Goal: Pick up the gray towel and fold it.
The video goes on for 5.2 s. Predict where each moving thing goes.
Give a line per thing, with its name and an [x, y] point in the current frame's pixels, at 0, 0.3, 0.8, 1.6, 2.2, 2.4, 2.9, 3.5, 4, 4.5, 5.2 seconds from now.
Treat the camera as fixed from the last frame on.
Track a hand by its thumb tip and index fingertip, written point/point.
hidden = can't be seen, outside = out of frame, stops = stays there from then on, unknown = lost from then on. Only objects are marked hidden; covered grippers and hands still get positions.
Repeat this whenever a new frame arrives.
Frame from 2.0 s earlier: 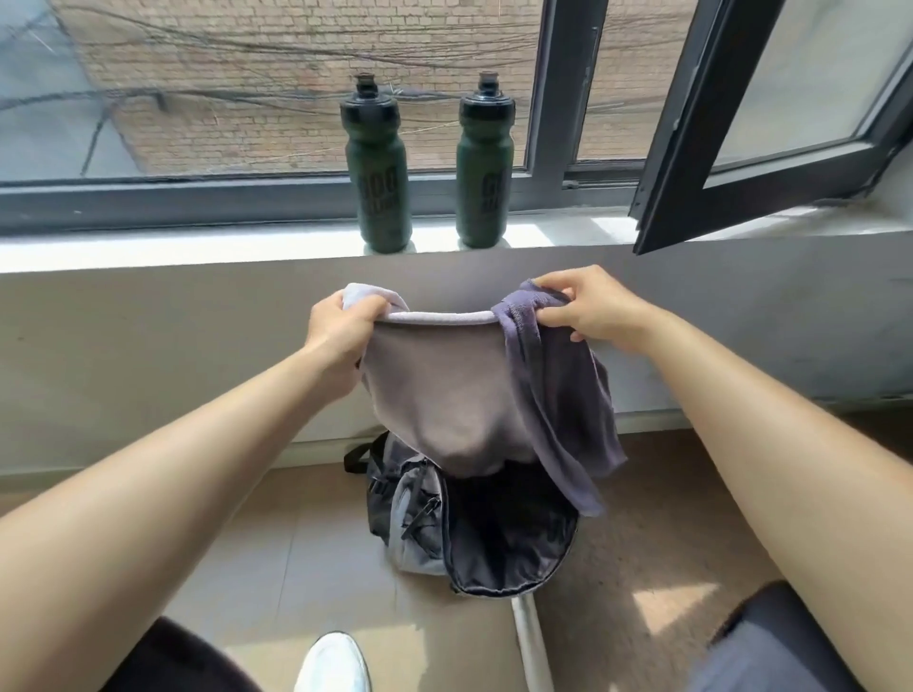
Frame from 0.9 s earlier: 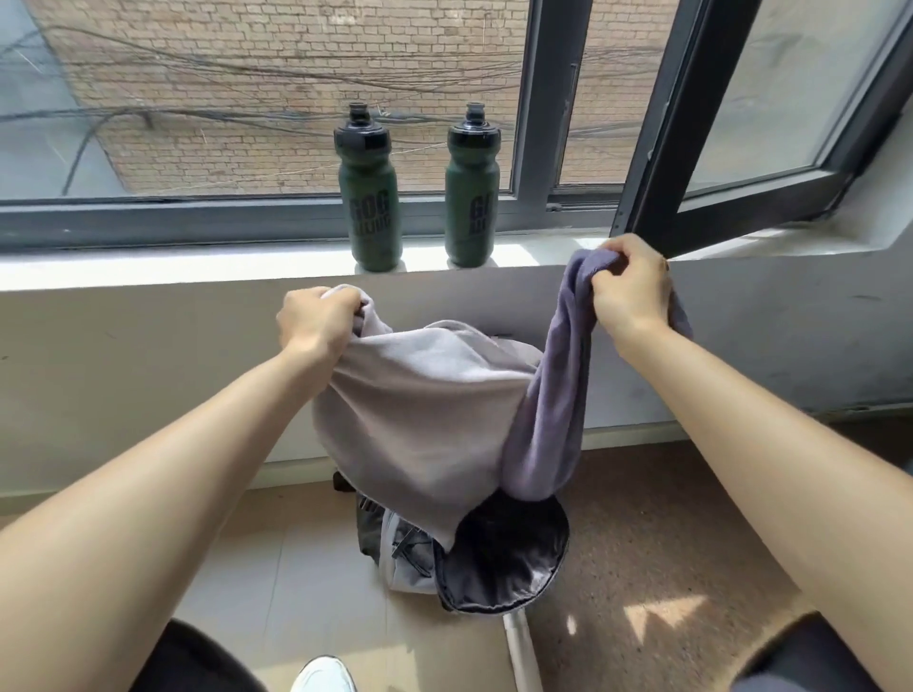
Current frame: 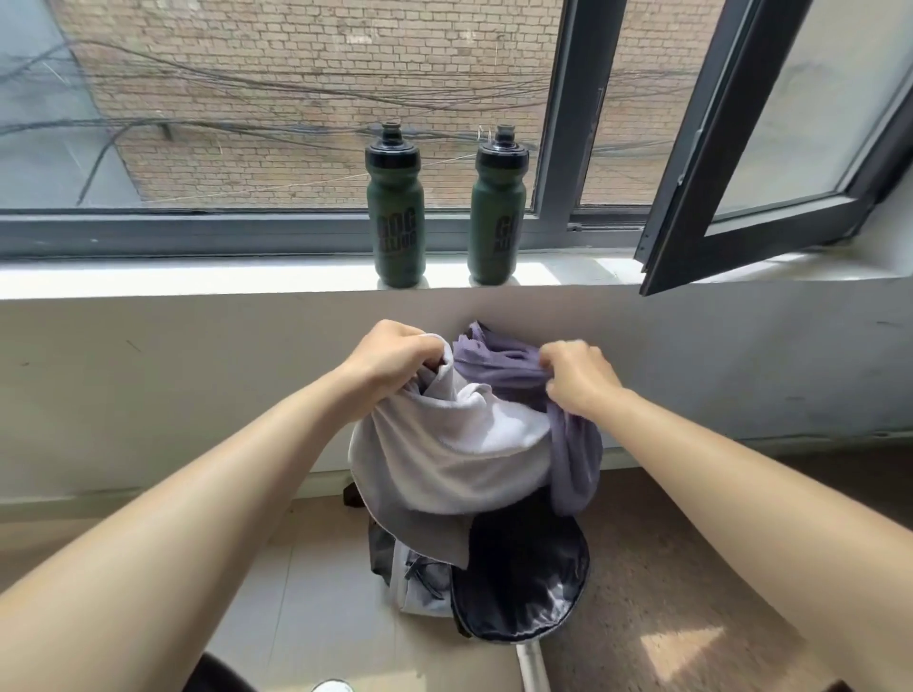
light gray towel: [445, 445] [446, 452] [504, 441] [562, 438] [520, 475] [530, 453] [524, 437] [551, 477] [549, 453] [534, 486] [553, 501]
purple towel: [549, 392] [489, 339] [512, 349] [599, 384] stops
left hand: [439, 360]/[444, 375] [446, 367]/[453, 383] [524, 364]/[551, 346] [500, 347]/[507, 348] [501, 329]/[507, 326] [473, 363]/[465, 363] [404, 389]/[408, 401] [561, 389]/[575, 397] [503, 400]/[552, 381] [527, 385]/[538, 360] [577, 409]/[581, 380]
right hand: [559, 380]/[546, 369] [519, 336]/[501, 313] [541, 403]/[517, 375] [626, 439]/[658, 427] [565, 457]/[560, 453] [593, 369]/[618, 393] [673, 350]/[673, 376] [589, 351]/[567, 372] [576, 397]/[577, 367] [551, 420]/[536, 381] [606, 410]/[570, 366]

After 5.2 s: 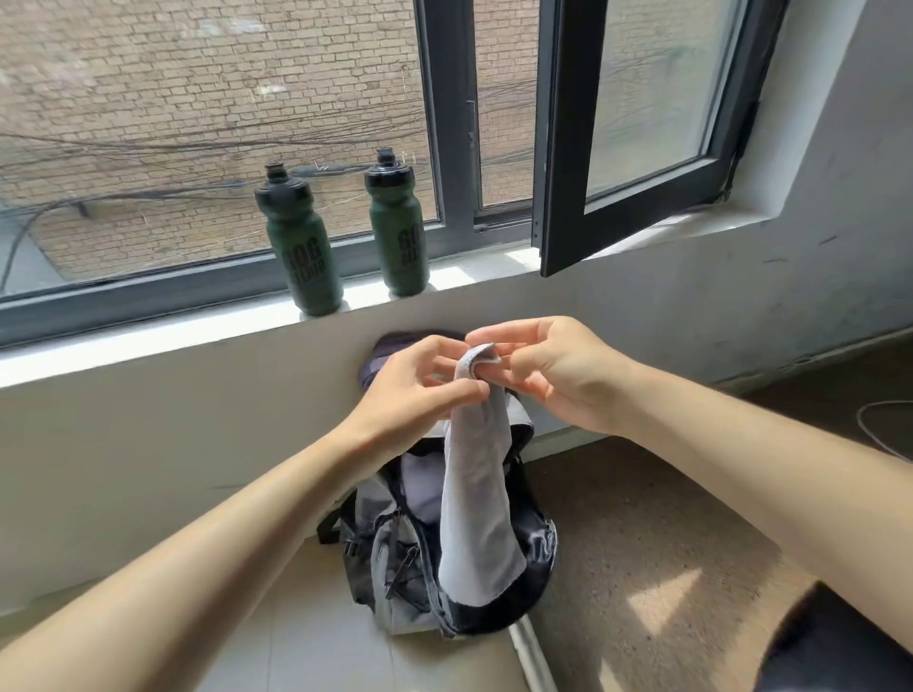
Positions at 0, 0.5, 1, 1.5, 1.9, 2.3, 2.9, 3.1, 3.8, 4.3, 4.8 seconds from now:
light gray towel: [476, 478] [486, 467] [532, 436] [512, 406] [469, 404] [457, 398] [472, 465] [494, 463] [499, 442] [500, 413] [496, 378]
left hand: [479, 389]/[482, 363] [468, 391]/[473, 400] [451, 454]/[450, 459] [384, 382]/[397, 390] [362, 314]/[371, 339] [362, 318]/[363, 354] [467, 344]/[469, 352] [469, 348]/[475, 351] [503, 397]/[495, 361] [464, 397]/[482, 392] [402, 433]/[426, 432]
right hand: [510, 384]/[470, 351] [482, 353]/[479, 352] [536, 289]/[534, 297] [608, 275]/[605, 280] [593, 326]/[589, 335] [584, 327]/[585, 338] [486, 350]/[497, 352] [502, 367]/[482, 359] [497, 337]/[504, 337] [510, 317]/[518, 320] [538, 275]/[536, 272]

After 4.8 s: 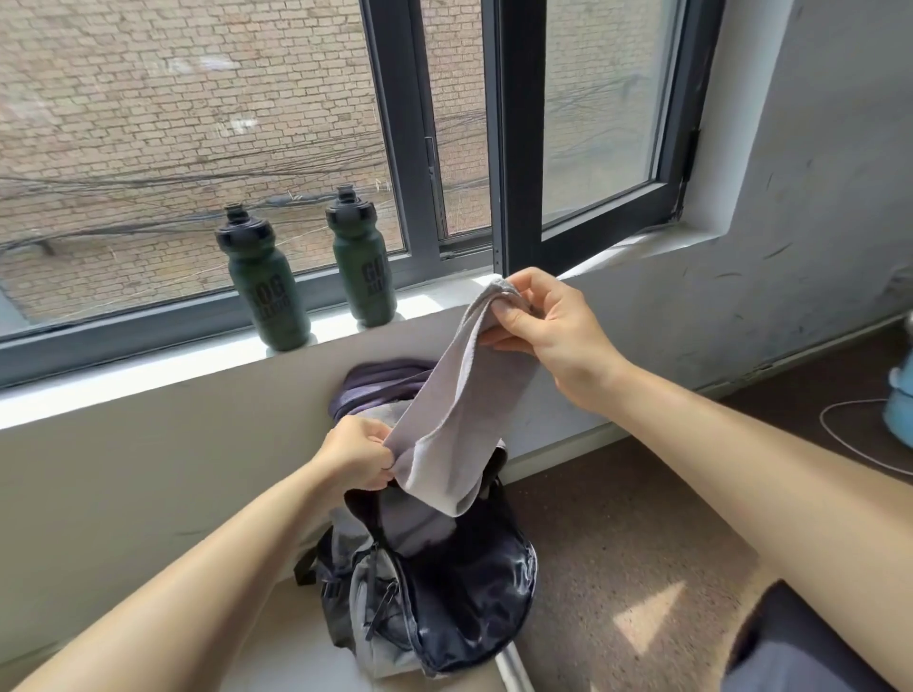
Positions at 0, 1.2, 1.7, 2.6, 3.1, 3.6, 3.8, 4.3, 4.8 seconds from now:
light gray towel: [461, 407] [515, 406] [524, 399] [550, 380] [462, 400] [457, 418] [452, 417] [454, 442] [440, 422]
left hand: [371, 467]/[395, 464] [529, 507]/[514, 483] [553, 469]/[483, 513] [477, 456]/[468, 471] [334, 357]/[344, 380] [360, 371]/[349, 382] [371, 363]/[356, 366] [421, 360]/[427, 366] [391, 367]/[397, 342]
right hand: [494, 305]/[492, 303] [545, 303]/[539, 294] [541, 288]/[531, 280] [610, 273]/[603, 272] [564, 325]/[568, 347] [550, 337]/[562, 360] [512, 334]/[523, 356] [415, 390]/[440, 375] [442, 370]/[449, 362]

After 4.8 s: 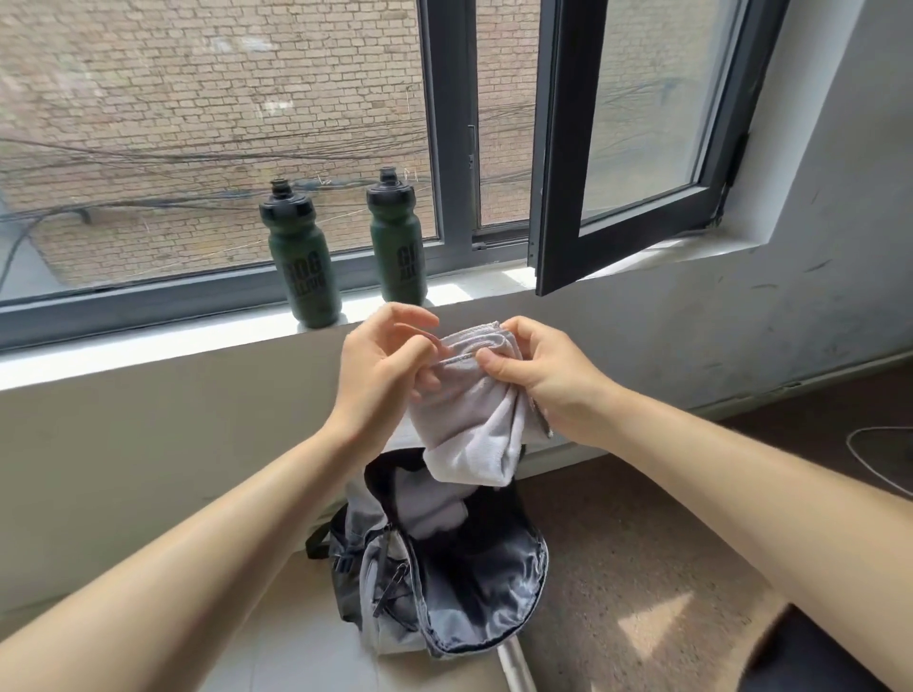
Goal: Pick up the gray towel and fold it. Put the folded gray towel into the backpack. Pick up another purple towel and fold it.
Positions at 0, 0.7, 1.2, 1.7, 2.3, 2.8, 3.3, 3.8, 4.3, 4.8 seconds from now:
light gray towel: [471, 407] [492, 446] [506, 400] [500, 381] [477, 373] [465, 432] [433, 495] [466, 485] [431, 491] [439, 478]
gray and black backpack: [435, 528] [435, 528] [435, 528] [435, 528] [435, 528] [435, 528] [435, 528] [450, 499] stops
left hand: [427, 349]/[435, 325] [485, 413]/[485, 406] [461, 372]/[448, 390] [488, 386]/[480, 386] [420, 390]/[439, 343] [459, 418]/[471, 408] [442, 509]/[419, 478] [463, 511]/[481, 472] [425, 553]/[430, 524] [467, 531]/[463, 518]
right hand: [476, 356]/[482, 349] [490, 391]/[494, 299] [522, 323]/[517, 335] [529, 312]/[518, 324] [527, 383]/[502, 341] [535, 406]/[496, 415] [520, 459]/[487, 462] [515, 436]/[477, 394] [504, 415]/[479, 368] [516, 429]/[497, 436]

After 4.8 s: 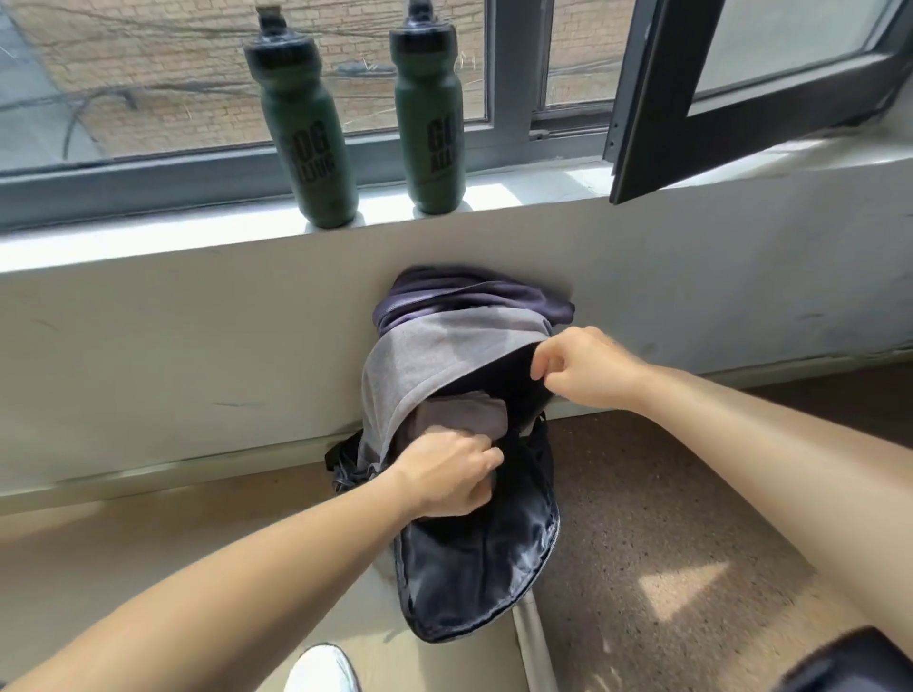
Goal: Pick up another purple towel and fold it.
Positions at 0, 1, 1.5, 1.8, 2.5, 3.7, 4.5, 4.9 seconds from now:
light gray towel: [459, 419] [444, 462] stops
purple towel: [468, 293] [465, 272] [467, 216] [461, 365] [404, 483] [492, 414] [578, 372] [531, 424]
gray and black backpack: [456, 464] [458, 462] outside stops
left hand: [486, 480]/[483, 464] [410, 197]/[422, 211] [388, 36]/[420, 36] [452, 267]/[452, 292] [483, 321]/[482, 352] [438, 330]/[437, 354] [436, 365]/[446, 382] [473, 270]/[473, 303]
right hand: [558, 375]/[533, 380] [519, 383]/[510, 339] [519, 280]/[519, 249] [517, 338]/[501, 289] [489, 413]/[477, 375] [558, 295]/[565, 256] [696, 231]/[709, 251] [643, 274]/[614, 247]

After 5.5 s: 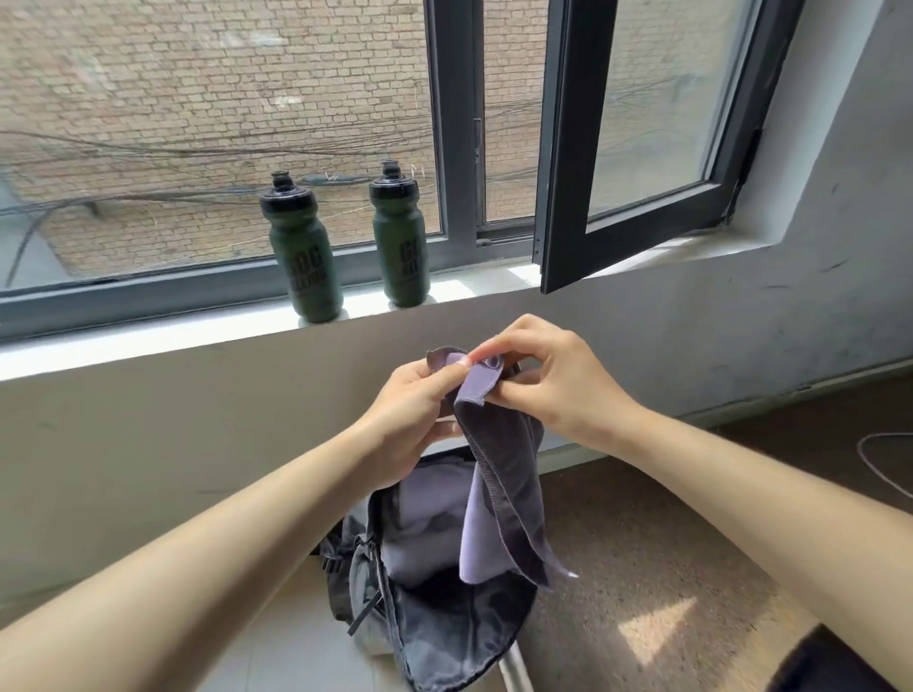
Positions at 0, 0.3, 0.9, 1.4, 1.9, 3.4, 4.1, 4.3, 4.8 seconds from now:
purple towel: [499, 471] [498, 491] [505, 504] [540, 455] [561, 425] [463, 429] [497, 464] [485, 435] [498, 471]
left hand: [475, 361]/[491, 367] [474, 369]/[479, 374] [481, 360]/[513, 379] [507, 431]/[494, 414] [474, 485]/[450, 493] [362, 329]/[347, 351] [393, 344]/[373, 353] [386, 339]/[367, 353] [429, 339]/[417, 342]
right hand: [481, 387]/[473, 361] [487, 360]/[504, 380] [481, 377]/[477, 371] [520, 319]/[520, 325] [592, 277]/[588, 290] [578, 335]/[582, 341] [596, 313]/[604, 335] [596, 317]/[605, 342] [557, 316]/[575, 339]

